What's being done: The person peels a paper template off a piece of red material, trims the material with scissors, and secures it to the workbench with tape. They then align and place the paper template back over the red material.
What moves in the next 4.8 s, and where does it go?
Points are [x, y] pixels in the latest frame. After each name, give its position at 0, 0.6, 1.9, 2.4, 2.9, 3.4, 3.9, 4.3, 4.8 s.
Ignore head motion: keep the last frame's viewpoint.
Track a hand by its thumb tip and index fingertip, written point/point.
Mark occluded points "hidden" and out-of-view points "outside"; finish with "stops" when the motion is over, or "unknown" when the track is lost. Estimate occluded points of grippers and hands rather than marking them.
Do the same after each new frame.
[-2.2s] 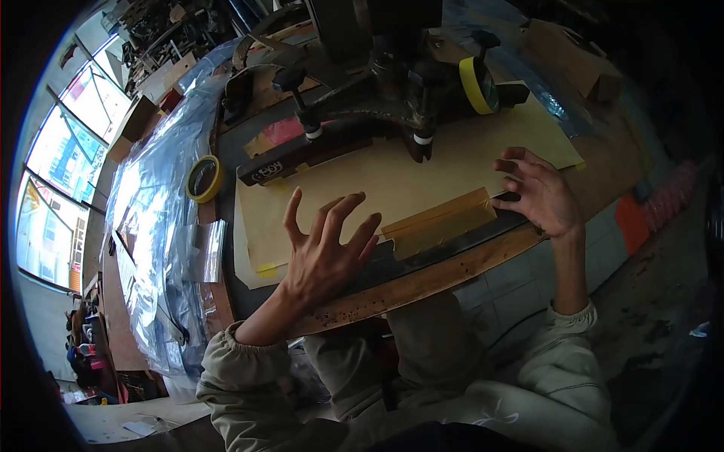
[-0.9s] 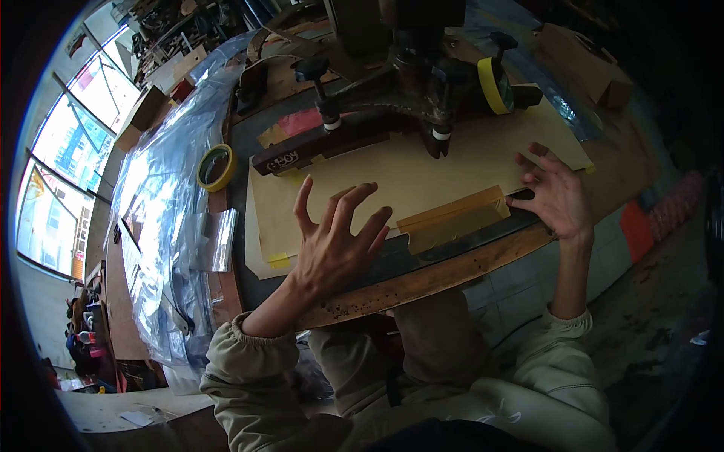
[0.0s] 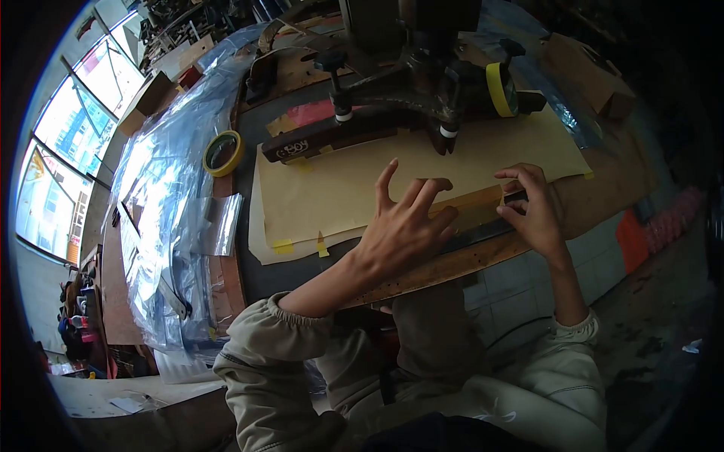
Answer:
left hand: [445, 231]/[448, 215] [469, 225]/[467, 206] [484, 219]/[477, 200] [479, 226]/[468, 213] [468, 222]/[468, 214] [481, 224]/[477, 203] [469, 218]/[459, 213] [474, 226]/[464, 214] [473, 222]/[464, 211]
right hand: [502, 209]/[501, 175] [506, 206]/[511, 168] [504, 202]/[497, 189] [503, 199]/[498, 191] [508, 200]/[499, 191] [491, 211]/[485, 198] stops

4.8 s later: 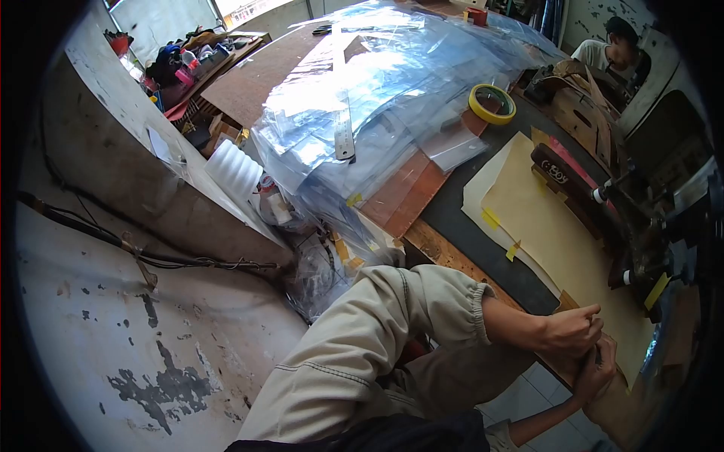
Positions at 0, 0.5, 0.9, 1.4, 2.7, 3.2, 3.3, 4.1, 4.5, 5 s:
cream paper template: [568, 237] [568, 237] [568, 237] [568, 237] [589, 241] [590, 241] [591, 242] [582, 251] [583, 258] [584, 251]
left hand: [581, 341]/[584, 329] [577, 333]/[574, 327] [571, 337]/[580, 323] [583, 338]/[609, 297] [592, 222]/[599, 220] [591, 222]/[599, 221] [591, 222]/[599, 221] [570, 243]/[579, 242] [563, 250]/[573, 250] [565, 244]/[580, 244]
right hand: [594, 345]/[595, 339] [594, 344]/[596, 337] [592, 342]/[596, 337] [603, 338]/[608, 334] [610, 373]/[616, 367] [622, 343]/[625, 343] [622, 341]/[624, 345] [625, 356]/[629, 359] [625, 370]/[628, 361] [614, 399]/[627, 388]

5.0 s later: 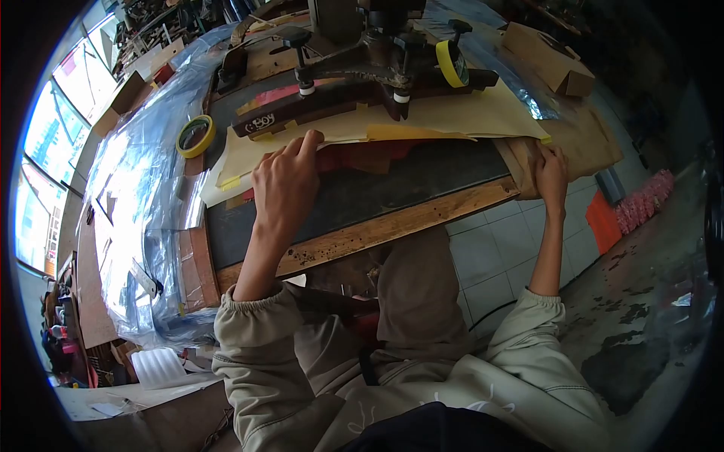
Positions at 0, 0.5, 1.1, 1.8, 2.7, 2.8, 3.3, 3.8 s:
cream paper template: [373, 122] [373, 122] [369, 126] [365, 138] [370, 138] [369, 142] [368, 155] [359, 154]
red sheet of material: [364, 154] [364, 154] [364, 154] [364, 154] [364, 154] [364, 154] [364, 154] [268, 73]
left hand: [303, 156]/[313, 141] [300, 156]/[316, 136] [303, 161]/[313, 147] [276, 194]/[281, 173] [215, 146]/[215, 136] [221, 127]/[224, 118] [240, 118]/[237, 110] [245, 110]/[236, 103]
right hand: [542, 159]/[540, 140] [537, 159]/[539, 145] [537, 148]/[537, 135] [552, 112]/[542, 113] [550, 100]/[530, 103] [548, 89]/[525, 97] [529, 86]/[516, 94] [519, 84]/[510, 91]

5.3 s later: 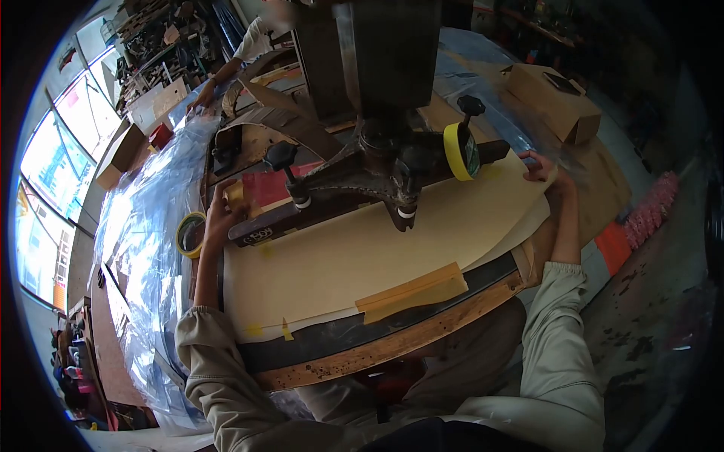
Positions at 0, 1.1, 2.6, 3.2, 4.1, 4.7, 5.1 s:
cream paper template: [385, 254] [339, 255] [196, 314] [178, 331] [89, 303] [59, 254] [43, 267]
red sheet of material: [277, 186] [241, 192] [130, 302] [135, 291] [167, 327] [142, 364] [137, 376]
left hand: [246, 207]/[235, 181] [200, 208]/[184, 168] [205, 298]/[175, 255] [257, 365]/[248, 352] [56, 325]/[49, 324] unknown
right hand: [525, 178]/[516, 159] [511, 191]/[501, 176] [325, 307]/[326, 261] [274, 345]/[263, 332] [179, 298]/[187, 291] [163, 334]/[174, 319] [167, 360]/[176, 341]

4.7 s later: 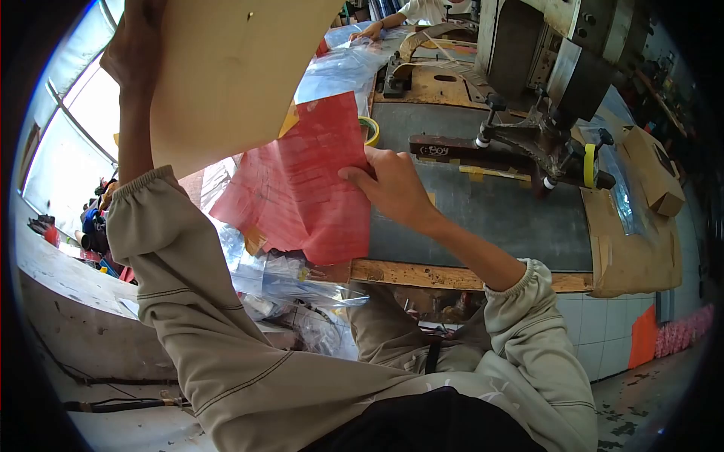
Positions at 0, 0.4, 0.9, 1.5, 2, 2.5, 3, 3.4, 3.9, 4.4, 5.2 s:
cream paper template: [226, 68] [222, 58] [229, 64] [195, 83] [178, 96] [195, 83] [194, 183] [297, 247] [254, 214] [243, 221] [203, 155]
red sheet of material: [300, 186] [320, 181] [332, 190] [365, 207] [424, 193] [454, 197] [479, 187] [484, 243] [509, 232] [516, 258] [601, 299]
small piece of brown tape: hidden hidden hidden hidden hidden hidden hidden hidden [498, 174] [521, 221] hidden
left hand: [152, 3]/[136, 7] outside outside unknown
right hand: [341, 172]/[355, 167] [358, 185]/[368, 178] [372, 200]/[376, 187] [441, 216]/[447, 211] [512, 193]/[505, 185] [556, 204]/[553, 194] [569, 198]/[571, 189] [560, 240]/[559, 236] [609, 246]/[606, 245] [619, 254]/[620, 249] [630, 277]/[637, 269]

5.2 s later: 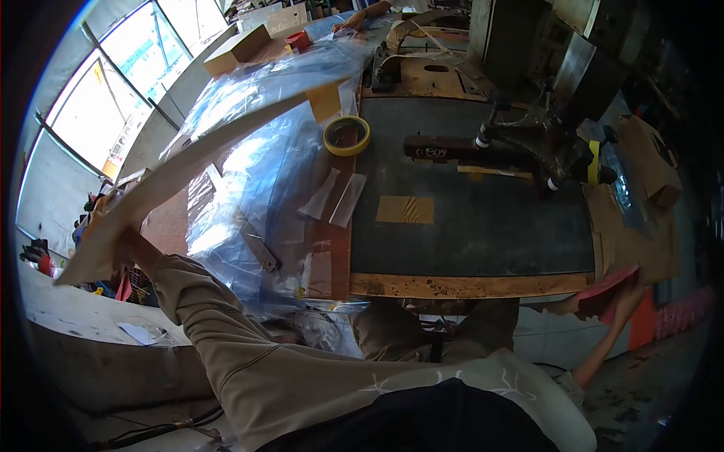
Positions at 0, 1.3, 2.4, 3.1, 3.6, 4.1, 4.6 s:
cream paper template: [187, 164] [253, 143] stops
red sheet of material: [602, 294] [608, 333] [507, 258] stops
small piece of brown tape: hidden hidden hidden [498, 215] [455, 173] [214, 333] hidden
left hand: [126, 221]/[129, 225] [402, 242]/[398, 196] [507, 221]/[509, 214] [487, 210]/[486, 208] [433, 167]/[433, 168] [217, 338]/[205, 338] [355, 282]/[360, 275]
right hand: [631, 274]/[638, 265] [660, 269]/[656, 272] [539, 241]/[539, 225] [533, 244]/[529, 221] stops

